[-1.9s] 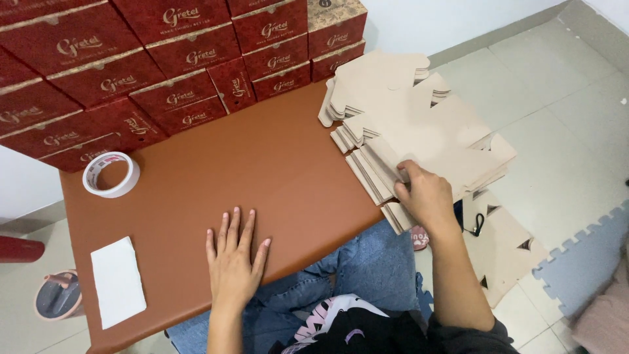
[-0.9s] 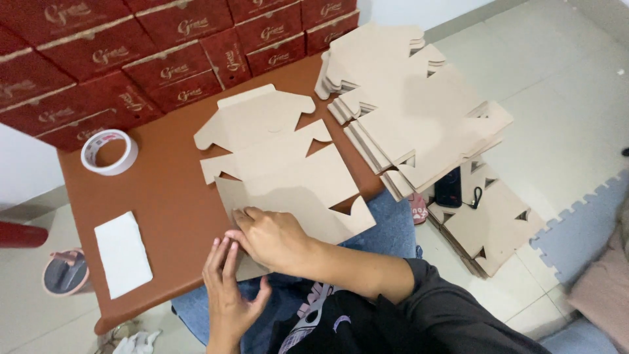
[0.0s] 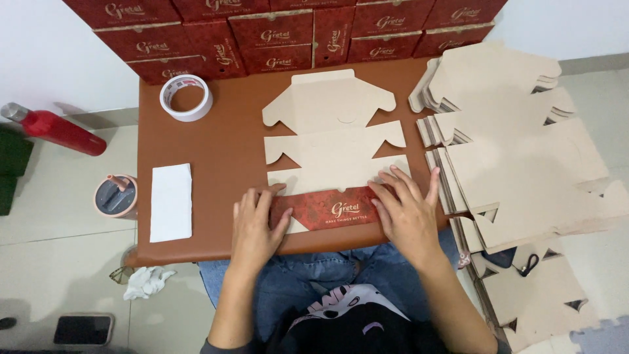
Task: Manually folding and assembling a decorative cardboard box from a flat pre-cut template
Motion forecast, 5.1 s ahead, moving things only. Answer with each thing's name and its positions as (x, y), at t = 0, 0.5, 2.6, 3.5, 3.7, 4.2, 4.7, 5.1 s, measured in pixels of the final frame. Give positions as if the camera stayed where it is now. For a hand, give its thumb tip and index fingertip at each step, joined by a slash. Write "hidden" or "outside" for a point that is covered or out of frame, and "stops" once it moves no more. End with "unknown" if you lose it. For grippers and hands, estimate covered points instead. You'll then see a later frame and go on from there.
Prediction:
red and tan cardboard box template: (334, 157) (329, 153) (324, 171) (318, 163) (315, 164) (322, 159) (322, 157) (321, 151)
left hand: (290, 213)/(283, 187) (281, 214)/(295, 202) outside (264, 190)/(245, 169) (271, 190)/(244, 163) (263, 186)/(246, 175) (282, 170)/(255, 124) (255, 164)/(256, 153)
right hand: (374, 200)/(369, 185) (310, 243)/(321, 201) (365, 246)/(355, 204) (377, 172)/(393, 144) (375, 173)/(378, 147) (279, 206)/(281, 169) (365, 153)/(380, 112) (384, 152)/(383, 142)

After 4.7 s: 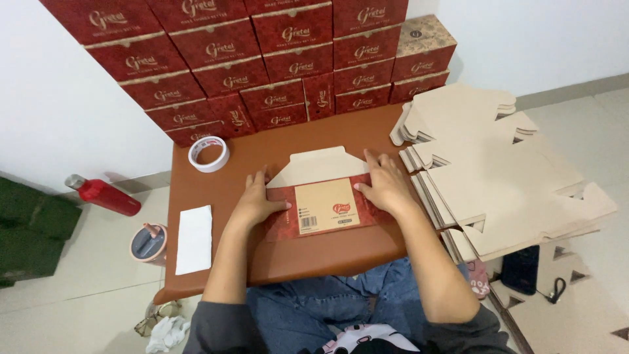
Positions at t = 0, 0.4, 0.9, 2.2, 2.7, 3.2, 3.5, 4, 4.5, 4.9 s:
red and tan cardboard box template: (322, 195) (316, 184) (321, 221) (316, 212) (321, 214) (333, 213) (328, 211) (318, 209) stops
left hand: (287, 207)/(265, 170) (263, 199)/(263, 189) (281, 244)/(286, 234) (283, 212)/(270, 203) (297, 206)/(296, 185) (297, 204)/(295, 184) (295, 206)/(294, 180) (309, 207)/(304, 176) (310, 209)/(305, 178) (303, 206)/(265, 187)
right hand: (360, 188)/(369, 153) (369, 181)/(366, 172) (383, 229)/(372, 221) (336, 207)/(339, 182) (346, 192)/(337, 173) (317, 195)/(299, 176) (370, 190)/(368, 170) (331, 213)/(331, 187) (320, 194)/(331, 170) (333, 238)/(340, 203)

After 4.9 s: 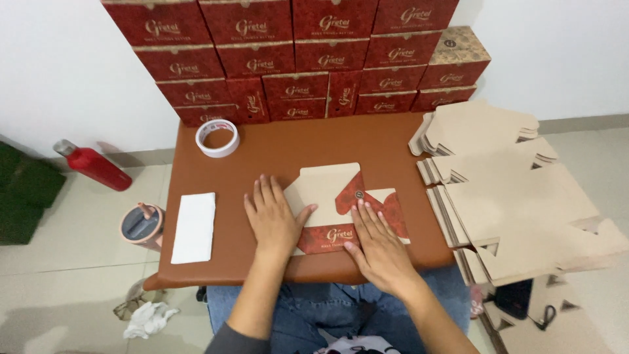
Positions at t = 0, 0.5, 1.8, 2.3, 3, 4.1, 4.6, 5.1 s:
red and tan cardboard box template: (334, 211) (339, 204) (318, 196) (319, 204) (311, 213) (340, 204) (342, 201) (334, 204)
left hand: (317, 206)/(280, 182) (338, 229)/(317, 191) (267, 142)/(261, 136) (217, 214)/(205, 205) (239, 261)/(246, 253) (313, 257)/(325, 229) (313, 183)/(296, 159) (317, 237)/(282, 195)
right hand: (347, 242)/(356, 208) (346, 238)/(358, 199) (327, 240)/(315, 216) (407, 216)/(391, 215) (282, 190)/(265, 179) (324, 195)/(338, 155) (331, 201)/(330, 166) (320, 163)/(324, 134)

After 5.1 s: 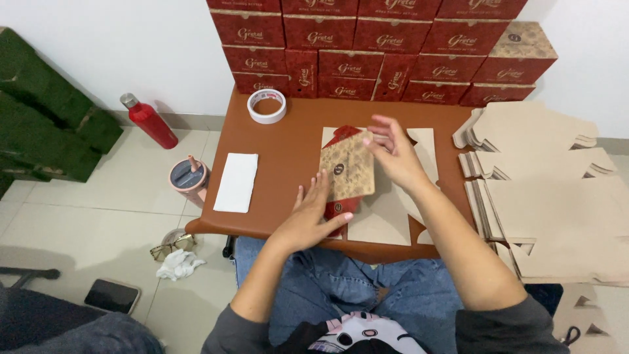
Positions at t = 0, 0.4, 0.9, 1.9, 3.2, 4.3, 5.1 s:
red and tan cardboard box template: (371, 185) (355, 187) (353, 195) (350, 185) (349, 177) (347, 175) (335, 170)
left hand: (352, 212)/(322, 169) (262, 209)/(253, 184) (300, 242)/(322, 217) (424, 271)/(422, 215) (342, 204)/(362, 203) (318, 205)/(321, 196) (266, 211)/(274, 187)
right hand: (364, 143)/(372, 116) (276, 206)/(281, 183) (431, 268)/(426, 227) (432, 232)/(432, 211) (373, 239)/(376, 212) (343, 241)/(341, 210) (311, 237)/(309, 203)

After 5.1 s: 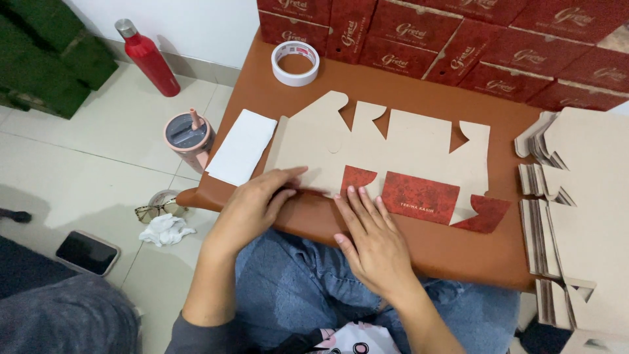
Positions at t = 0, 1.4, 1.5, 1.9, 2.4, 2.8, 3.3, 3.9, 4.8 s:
red and tan cardboard box template: (378, 162) (396, 159) (395, 160) (407, 165) (404, 177) (403, 195) (417, 216) (418, 199) (403, 186)
left hand: (288, 196)/(303, 169) (299, 184)/(269, 146) (302, 187)/(270, 145) (305, 190)/(291, 148) (352, 247)/(349, 203) (399, 321)/(417, 289) (360, 291)/(366, 290) (292, 190)/(315, 174) (330, 234)/(335, 224)
right hand: (336, 234)/(339, 194) (458, 219)/(519, 195) (479, 221)/(548, 198) (474, 232)/(531, 198) (441, 279)/(470, 252) (487, 264)/(482, 230) (504, 303)/(497, 292) (380, 264)/(372, 255) (359, 259)/(351, 238)

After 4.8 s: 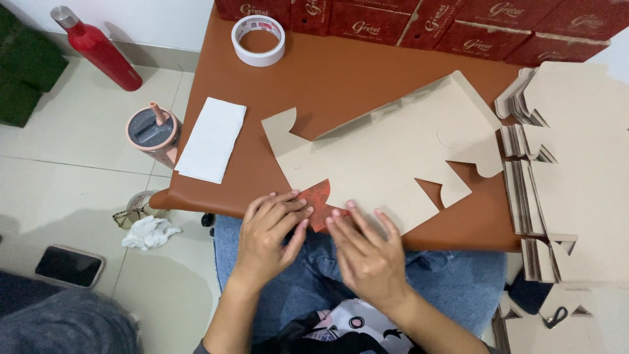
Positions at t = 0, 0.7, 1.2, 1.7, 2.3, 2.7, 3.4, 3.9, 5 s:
red and tan cardboard box template: (378, 162) (385, 165) (377, 153) (375, 154) (378, 164) (370, 157) stops
left hand: (307, 222)/(311, 210) (309, 225)/(322, 214) (328, 230)/(328, 195) (324, 223)/(328, 188) (318, 206)/(313, 195) (375, 222)/(383, 195) (380, 224)/(389, 188) (385, 227)/(391, 184) (291, 218)/(255, 176)
right hand: (341, 242)/(330, 222) (391, 250)/(386, 196) (384, 179)/(393, 140) (334, 227)/(343, 192) (434, 231)/(429, 208) (411, 197)/(408, 177) (464, 232)/(464, 204) (474, 190)/(475, 179) (434, 186)/(437, 151)

